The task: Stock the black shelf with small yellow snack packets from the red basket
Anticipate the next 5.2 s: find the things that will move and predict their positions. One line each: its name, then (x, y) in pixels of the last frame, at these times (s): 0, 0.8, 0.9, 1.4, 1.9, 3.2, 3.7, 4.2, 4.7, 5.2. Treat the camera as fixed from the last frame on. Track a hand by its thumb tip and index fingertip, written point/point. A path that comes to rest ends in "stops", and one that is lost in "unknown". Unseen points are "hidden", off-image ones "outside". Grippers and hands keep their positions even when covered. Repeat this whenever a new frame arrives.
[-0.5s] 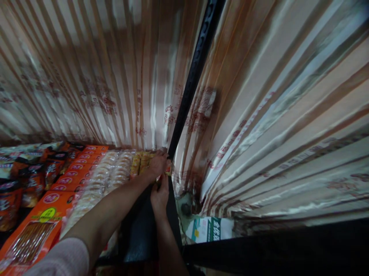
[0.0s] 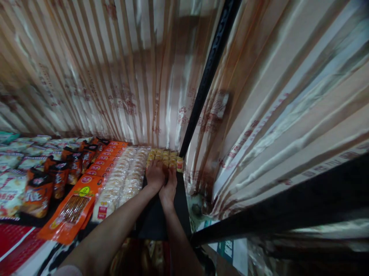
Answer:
left hand: (162, 168)/(164, 165) (159, 171)/(160, 169) (160, 171)/(161, 170) (160, 167)/(161, 167) (170, 161)/(173, 160) (181, 165)/(183, 167) (180, 164)/(182, 165) (162, 164)/(163, 162) (155, 169)/(157, 167) (156, 167)/(157, 166)
right hand: (165, 180)/(168, 170) (162, 181)/(162, 171) (162, 181)/(162, 171) (166, 183)/(168, 171) (160, 183)/(166, 172) (170, 178)/(173, 171) (168, 178)/(171, 171) (163, 181)/(163, 172) (158, 183)/(156, 176) (159, 183)/(156, 177)

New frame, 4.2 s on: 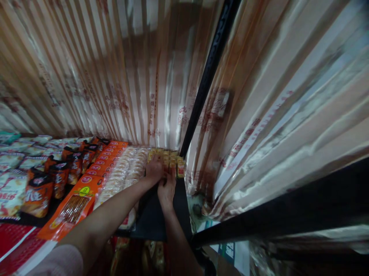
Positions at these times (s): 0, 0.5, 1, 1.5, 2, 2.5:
left hand: (162, 164)/(163, 162) (156, 169)/(157, 166) (156, 167)/(157, 166) (157, 165)/(158, 165) (175, 167)/(177, 167) (182, 170)/(184, 171)
right hand: (164, 181)/(163, 172) (159, 183)/(156, 176) (159, 183)/(157, 177) (163, 187)/(159, 181) (156, 191)/(152, 189) (152, 189)/(151, 182)

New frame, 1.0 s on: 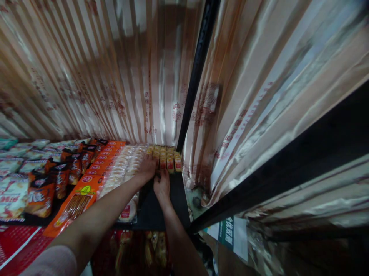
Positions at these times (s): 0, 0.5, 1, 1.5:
left hand: (154, 163)/(156, 161) (154, 160)/(156, 160) (172, 160)/(174, 161) (179, 163)/(181, 164)
right hand: (158, 178)/(155, 171) (162, 180)/(157, 175) (155, 185)/(151, 183) (152, 183)/(150, 177)

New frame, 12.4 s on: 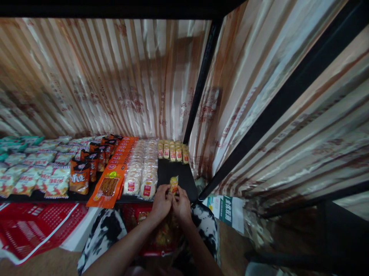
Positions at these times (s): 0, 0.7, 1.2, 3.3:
small yellow snack packet: (174, 186) (171, 172) (168, 161) (166, 155)
left hand: (169, 193)/(172, 187) (171, 179)/(170, 172) (171, 170)/(171, 165) unknown
right hand: (173, 193)/(174, 185) (172, 180)/(171, 173) (170, 171)/(167, 165) (169, 170)/(167, 164)

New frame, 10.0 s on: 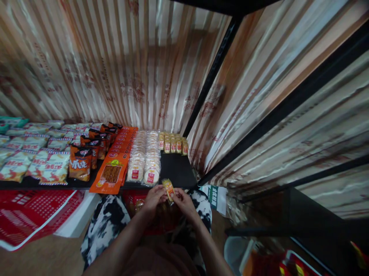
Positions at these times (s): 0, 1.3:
small yellow snack packet: (169, 190) (173, 171)
left hand: (168, 188)/(167, 188) (173, 176)/(173, 170)
right hand: (171, 194)/(170, 192) (174, 175)/(172, 171)

